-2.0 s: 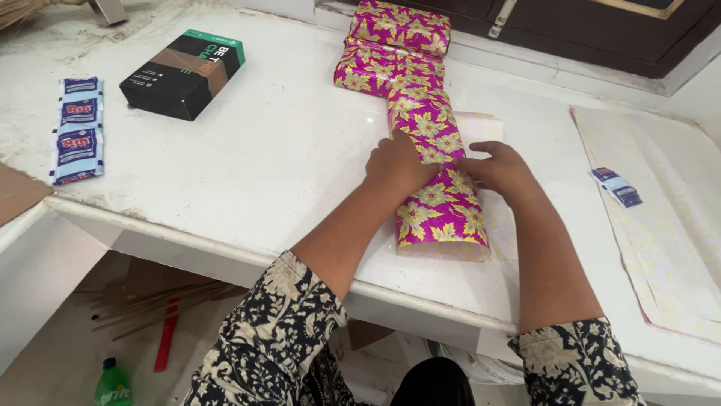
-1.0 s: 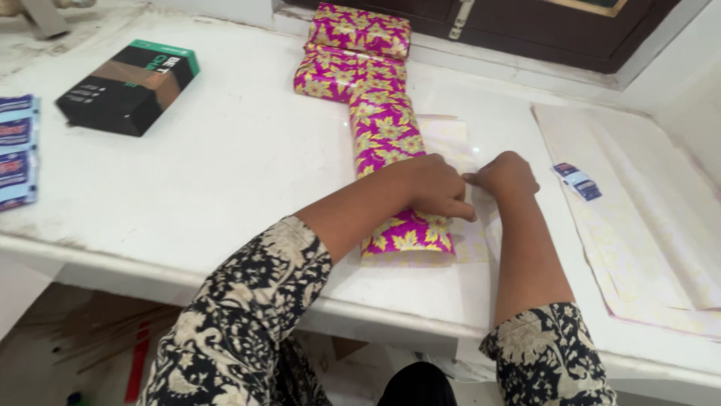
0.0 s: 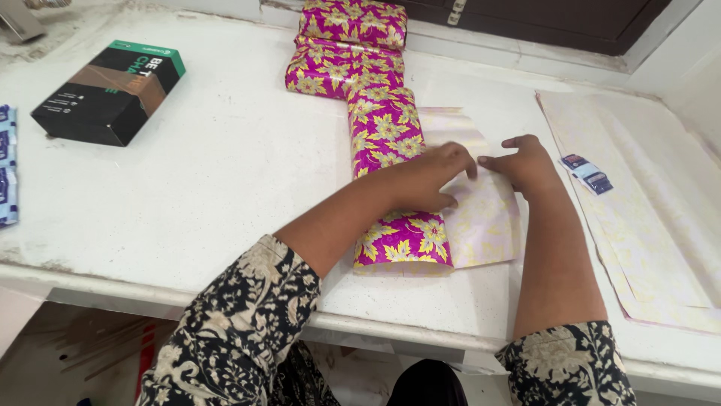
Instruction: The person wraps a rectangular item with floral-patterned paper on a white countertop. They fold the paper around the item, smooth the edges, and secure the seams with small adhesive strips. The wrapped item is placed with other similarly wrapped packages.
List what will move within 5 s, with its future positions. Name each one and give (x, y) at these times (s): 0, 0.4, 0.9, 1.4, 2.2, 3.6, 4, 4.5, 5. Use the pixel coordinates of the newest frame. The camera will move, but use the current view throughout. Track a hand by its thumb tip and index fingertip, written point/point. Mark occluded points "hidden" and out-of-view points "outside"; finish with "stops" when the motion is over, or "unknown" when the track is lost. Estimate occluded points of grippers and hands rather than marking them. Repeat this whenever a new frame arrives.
long package in pink floral wrapping paper: (397, 171) (398, 174) (437, 199) (447, 200) (450, 194) (459, 183) (463, 187) (465, 183) (460, 187)
left hand: (456, 211)/(478, 175) (463, 207)/(423, 136) (527, 169)/(446, 144) (464, 110)/(452, 127) (373, 239)/(378, 188) (332, 182)/(336, 183) (347, 150)/(348, 155) (376, 145)/(356, 135) (414, 142)/(394, 114)
right hand: (479, 162)/(509, 145) (482, 149)/(494, 136) (505, 141)/(526, 108) (452, 262)/(473, 209) (515, 215)/(484, 166) (441, 161)/(468, 148) (419, 173)/(452, 147) (420, 170)/(430, 152) (419, 171)/(421, 155)

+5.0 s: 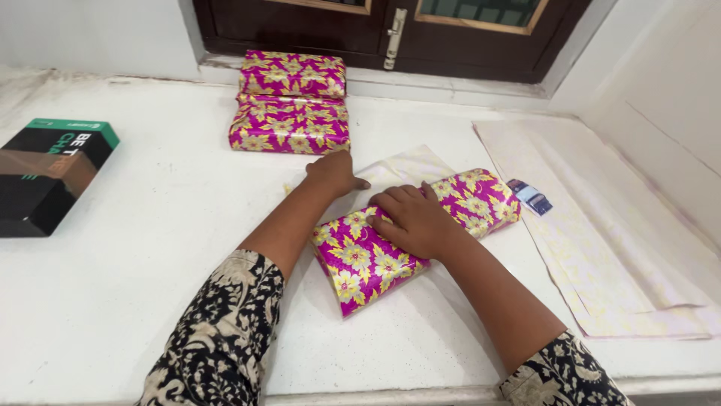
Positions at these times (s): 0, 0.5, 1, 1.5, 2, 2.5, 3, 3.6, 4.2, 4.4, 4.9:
long package in pink floral wrapping paper: (417, 231) (416, 235) (416, 238) (417, 240) (419, 238) (428, 238) (420, 241) (424, 247) (421, 246) (414, 243) (415, 240)
left hand: (367, 190)/(344, 165) (371, 169)/(358, 158) (374, 164)/(361, 151) (395, 172)/(387, 159) (389, 185)/(388, 170) (362, 195)/(362, 195) (369, 214)/(375, 213) (383, 239)/(387, 236) (301, 266)/(309, 253) (292, 262)/(290, 235) (291, 252)/(291, 235)
right hand: (374, 224)/(374, 207) (376, 225)/(374, 212) (376, 227)/(376, 209) (373, 232)/(382, 211) (371, 232)/(377, 213) (371, 235)/(385, 213) (413, 227)/(411, 211) (413, 228)/(404, 213) (411, 229)/(400, 221) (412, 225)/(399, 222) (416, 229)/(408, 227)

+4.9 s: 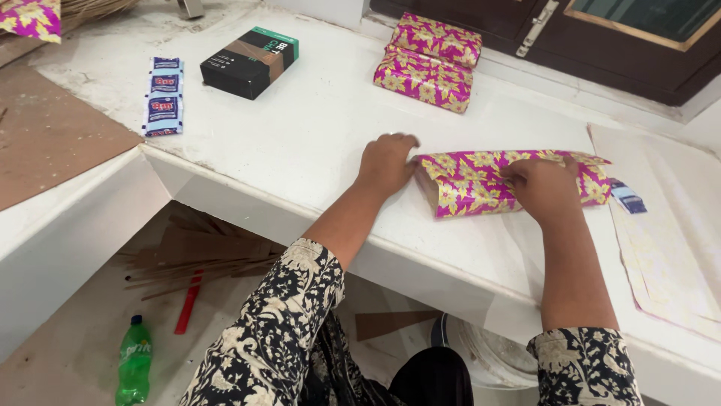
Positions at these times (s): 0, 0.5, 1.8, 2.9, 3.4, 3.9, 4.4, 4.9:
long package in pink floral wrapping paper: (513, 182) (518, 191) (514, 182) (499, 179) (481, 168) (476, 167) (467, 160) (467, 160)
left hand: (413, 162)/(417, 150) (436, 192)/(441, 191) (442, 187)/(450, 185) (446, 195)/(449, 181) (467, 191)/(467, 174) (452, 192)/(450, 179) (430, 159)/(433, 164) (466, 190)/(481, 155)
right hand: (514, 178)/(507, 175) (517, 187)/(511, 186) (514, 183)/(504, 181) (510, 201)/(498, 178) (486, 190)/(484, 168) (499, 195)/(499, 172) stops

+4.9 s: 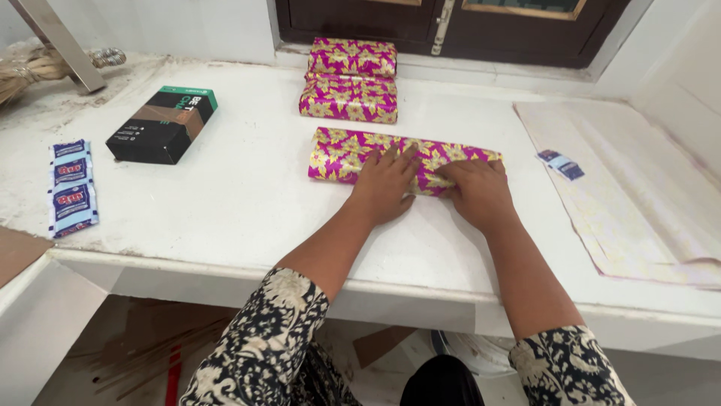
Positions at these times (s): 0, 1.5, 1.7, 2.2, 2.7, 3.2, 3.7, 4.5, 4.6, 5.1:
short strip of blue sachets: (560, 165) (563, 144) (535, 148) (462, 117) (451, 147) (462, 143) (467, 121) (447, 142) (453, 135) (459, 123)
right hand: (441, 192)/(438, 173) (576, 133)/(567, 123) (538, 135)/(536, 129) (450, 121)/(445, 110) (456, 125)/(434, 129) (466, 131)/(463, 131) (483, 123)/(483, 116) (437, 164)/(444, 143) (439, 156)/(441, 144) (455, 134)/(446, 112)

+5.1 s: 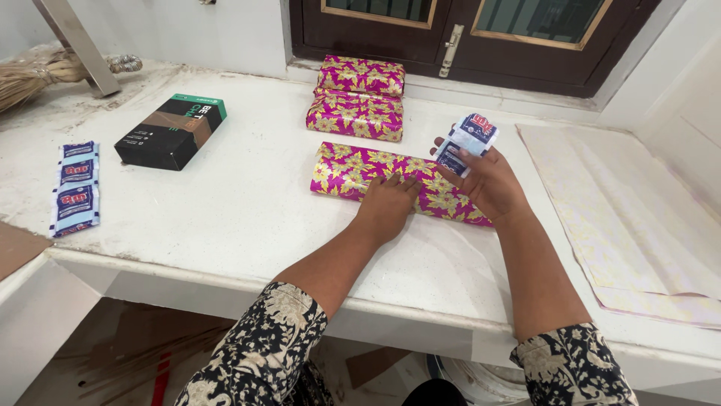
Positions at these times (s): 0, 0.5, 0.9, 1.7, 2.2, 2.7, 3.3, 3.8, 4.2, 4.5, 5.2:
short strip of blue sachets: (466, 144) (482, 145) (467, 151) (471, 163) (487, 140) (487, 144) (473, 159) (472, 161) (481, 158) (479, 154) (467, 164)
right hand: (462, 155)/(454, 133) (470, 153)/(466, 134) (469, 145)/(458, 137) (462, 165)/(466, 128) (483, 140)/(472, 131) (491, 157)/(482, 134) (466, 158)/(461, 151) (478, 151)/(459, 153) (488, 158)/(483, 158) (482, 153)/(477, 159) (465, 162)/(460, 164)

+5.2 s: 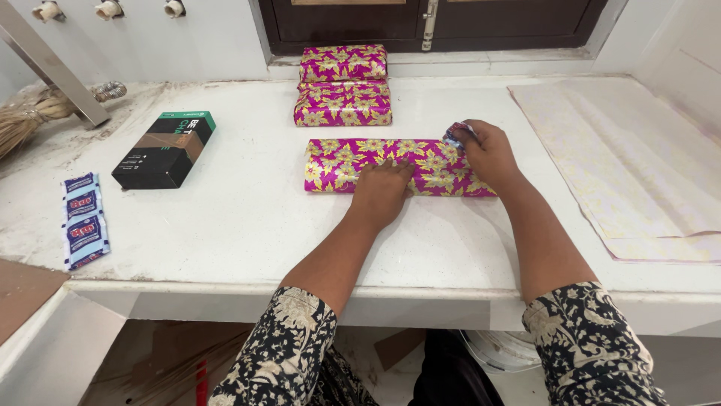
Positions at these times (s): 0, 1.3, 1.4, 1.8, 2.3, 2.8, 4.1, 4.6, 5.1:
short strip of blue sachets: (457, 135) (447, 159) (451, 154) (462, 139) (500, 150) (538, 162) stops
left hand: (409, 193)/(409, 166) (410, 196)/(410, 168) (409, 196)/(409, 169) (410, 195)/(410, 168) (411, 194)/(411, 167) (410, 197)/(411, 168) (417, 189)/(416, 163) (399, 172)/(407, 174) (385, 163)/(384, 168)
right hand: (456, 133)/(451, 137) (438, 166)/(442, 158) (438, 163)/(443, 156) (448, 144)/(451, 141) (481, 141)/(493, 118) (461, 197)/(457, 169) stops

